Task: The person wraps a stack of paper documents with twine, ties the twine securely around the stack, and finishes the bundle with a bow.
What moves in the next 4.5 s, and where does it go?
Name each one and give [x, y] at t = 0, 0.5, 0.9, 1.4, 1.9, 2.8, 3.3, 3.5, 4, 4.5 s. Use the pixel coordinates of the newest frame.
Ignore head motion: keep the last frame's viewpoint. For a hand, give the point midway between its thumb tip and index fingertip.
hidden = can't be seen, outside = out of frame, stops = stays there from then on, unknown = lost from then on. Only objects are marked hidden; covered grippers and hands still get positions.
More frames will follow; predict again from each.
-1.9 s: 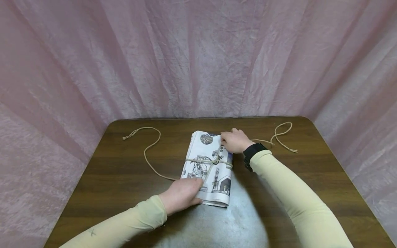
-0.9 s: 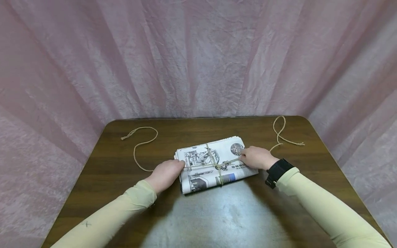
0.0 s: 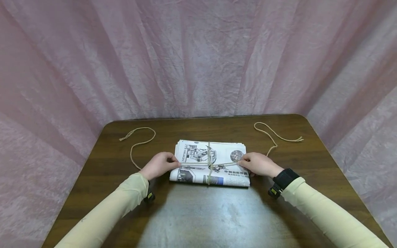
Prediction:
left hand: [177, 165] [176, 162] [175, 166] [175, 162] [176, 161] [180, 161] [179, 156] [179, 158] [178, 161] [176, 161]
right hand: [239, 165] [239, 163] [235, 160] [234, 157] [234, 153] [237, 152] [237, 152] [237, 152] [240, 155] [238, 156]

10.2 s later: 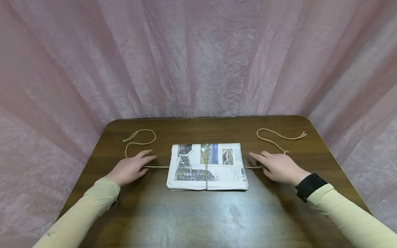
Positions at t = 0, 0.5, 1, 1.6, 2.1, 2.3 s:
left hand: [151, 162] [127, 156] [128, 147] [125, 150] [147, 128] unknown
right hand: [255, 160] [280, 159] [257, 155] [233, 165] [230, 154] unknown

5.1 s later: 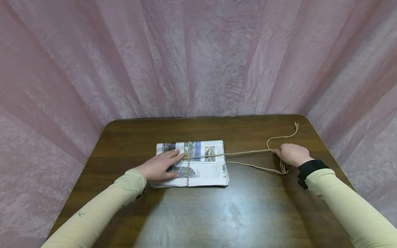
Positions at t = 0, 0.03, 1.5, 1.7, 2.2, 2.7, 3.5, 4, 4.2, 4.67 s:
left hand: [181, 164] [181, 164] [223, 177] [231, 173] [251, 179] [257, 185] [258, 185] [258, 182] [248, 170] [237, 149]
right hand: [276, 156] [277, 155] [293, 152] [294, 154] [281, 165] [271, 144] [298, 126] [298, 117] [287, 121] [255, 128]

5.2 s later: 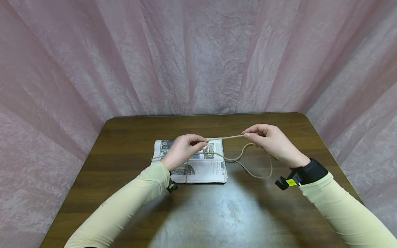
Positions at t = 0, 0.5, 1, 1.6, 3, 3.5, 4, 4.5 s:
left hand: [205, 143] [179, 138] [171, 138] [179, 146] [186, 142] [189, 159] [195, 164] [216, 181]
right hand: [242, 136] [240, 145] [234, 151] [232, 150] [229, 146] [226, 146] [224, 145] [219, 143]

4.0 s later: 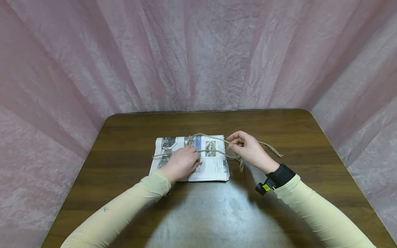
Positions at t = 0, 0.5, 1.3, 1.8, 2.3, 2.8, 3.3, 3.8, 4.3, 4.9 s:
left hand: [196, 162] [218, 180] [198, 172] [201, 176] [202, 176] [209, 179] [231, 197] [219, 188] [200, 176] [219, 184]
right hand: [226, 143] [221, 141] [229, 167] [222, 171] [216, 180] [218, 147] [206, 143] [216, 138] [232, 155] [219, 151]

